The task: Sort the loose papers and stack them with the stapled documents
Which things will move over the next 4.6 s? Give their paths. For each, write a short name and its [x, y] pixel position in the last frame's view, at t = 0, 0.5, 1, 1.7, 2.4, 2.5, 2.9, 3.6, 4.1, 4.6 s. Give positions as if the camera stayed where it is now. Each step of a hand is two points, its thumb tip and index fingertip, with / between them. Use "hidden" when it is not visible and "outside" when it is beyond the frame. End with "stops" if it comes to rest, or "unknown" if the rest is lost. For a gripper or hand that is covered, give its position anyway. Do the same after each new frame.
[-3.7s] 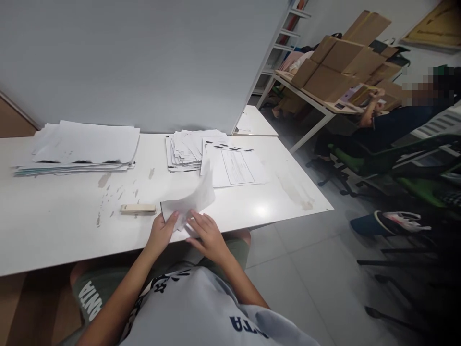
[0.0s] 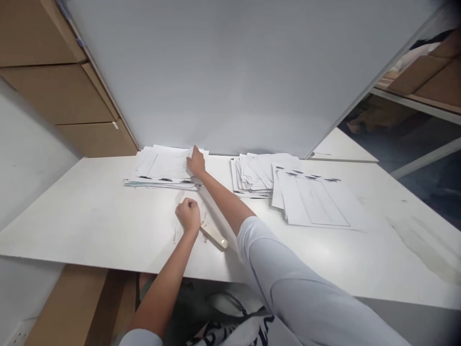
document with black-framed cover: [321, 202] [349, 194] [398, 229] [423, 245] [373, 259] [359, 256] [346, 260] [322, 254] [299, 252] [291, 254]
left hand: [192, 203]/[197, 204] [226, 190]/[231, 190] unknown
right hand: [191, 158]/[192, 148] [305, 199]/[322, 189] [322, 226]/[340, 218] [409, 271]/[381, 251] [299, 257]/[317, 238] [292, 268]/[307, 242] [300, 281]/[293, 255] [285, 279]/[277, 250] [272, 278]/[262, 249] [267, 284]/[255, 258]

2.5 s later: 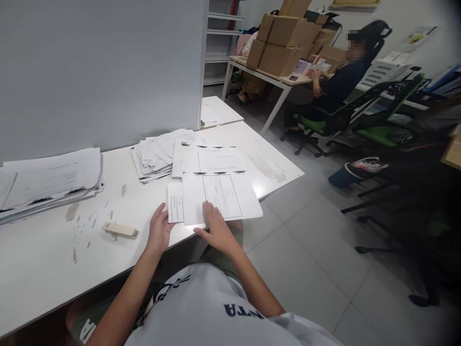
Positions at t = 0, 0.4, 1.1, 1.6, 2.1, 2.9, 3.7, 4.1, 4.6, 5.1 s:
cream stapler: [121, 231] [121, 231] [121, 231] [121, 231] [121, 231] [118, 232] [126, 237] [119, 241] [110, 245] [117, 236]
document with black-framed cover: [218, 197] [213, 204] [199, 208] [187, 215] [182, 219] [184, 219] [187, 214] [179, 214] [174, 213] [196, 205]
left hand: [169, 208]/[168, 201] [178, 208]/[178, 204] [168, 215]/[170, 208] [154, 233]/[158, 227] [153, 244]/[158, 244] [133, 231]/[134, 217] [132, 228]/[131, 224] [132, 229]/[133, 221] [139, 216]/[138, 201] [77, 230]/[75, 220]
right hand: [194, 228]/[202, 203] [203, 233]/[192, 217] [192, 238]/[179, 221] [185, 243]/[170, 226] [180, 251]/[161, 237] [172, 255]/[156, 237] [174, 249]/[159, 232] [168, 250]/[151, 238] [162, 251]/[145, 237] [188, 226]/[170, 205]

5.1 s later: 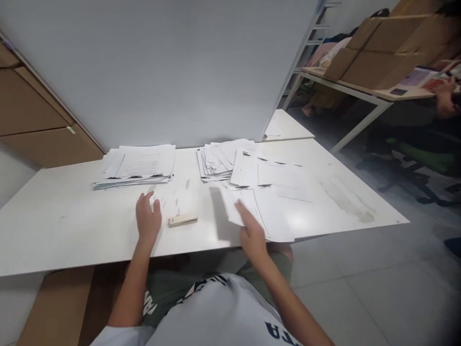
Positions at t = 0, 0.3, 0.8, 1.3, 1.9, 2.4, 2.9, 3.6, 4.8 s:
document with black-framed cover: [256, 211] [191, 158] [136, 168] [140, 162] stops
printed text document: [288, 181] [288, 181] [288, 181] [288, 175] [300, 185] [277, 173] [238, 206] [228, 206] [227, 226]
left hand: [158, 202]/[156, 193] [150, 208]/[146, 202] [146, 211]/[142, 204] [153, 199]/[146, 195] [156, 201]/[149, 193] [151, 203]/[150, 195] [217, 206]/[220, 205] [214, 212]/[216, 214] [197, 240]/[184, 221]
right hand: [246, 229]/[233, 204] [180, 174]/[163, 157] [108, 198]/[102, 185] [247, 187]/[252, 172] [262, 181]/[281, 176] [286, 187]/[285, 179] [244, 238]/[234, 216] [213, 233]/[209, 218] [250, 222]/[248, 215]

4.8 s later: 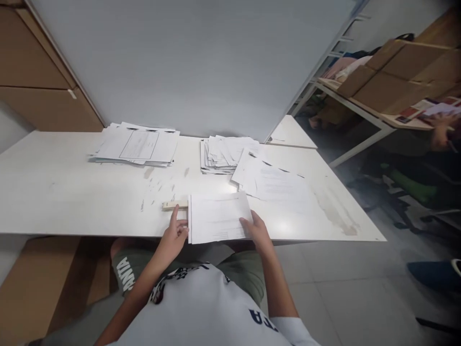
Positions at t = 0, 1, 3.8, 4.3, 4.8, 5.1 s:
printed text document: [218, 217] [212, 218] [218, 203] [207, 217] [239, 203] [220, 159]
left hand: [188, 226]/[177, 206] [185, 228]/[184, 214] unknown
right hand: [240, 217]/[240, 210] [235, 219]/[242, 202] [157, 210]/[136, 201] unknown

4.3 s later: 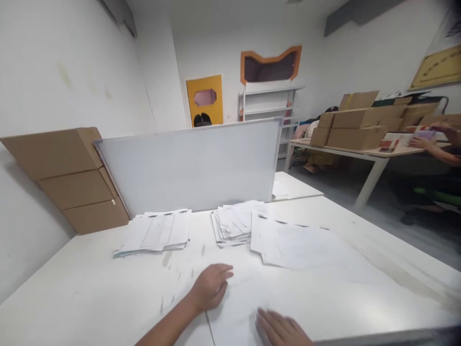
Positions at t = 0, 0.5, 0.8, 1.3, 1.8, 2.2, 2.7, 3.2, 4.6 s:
cream stapler: [202, 299] [202, 299] [202, 299] [202, 299] [202, 299] [270, 290] [272, 301] [253, 285] [253, 285]
printed text document: [241, 308] [273, 279] [236, 229] [168, 230] [162, 226] [162, 226] [165, 219] [183, 217] [183, 217]
printed text document: [306, 246] [306, 246] [306, 246] [306, 246] [306, 246] [306, 246] [306, 246] [319, 241] [285, 259]
left hand: [223, 281]/[234, 273] [171, 272]/[172, 268] [177, 286]/[179, 282] [177, 290]/[181, 288] [193, 288]/[194, 275] [258, 306]/[267, 286] [181, 224]/[175, 224] [222, 235]/[223, 225] [267, 310]/[260, 286]

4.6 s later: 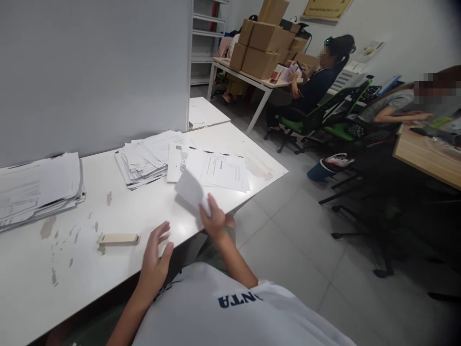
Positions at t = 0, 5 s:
printed text document: [191, 190] [183, 222]

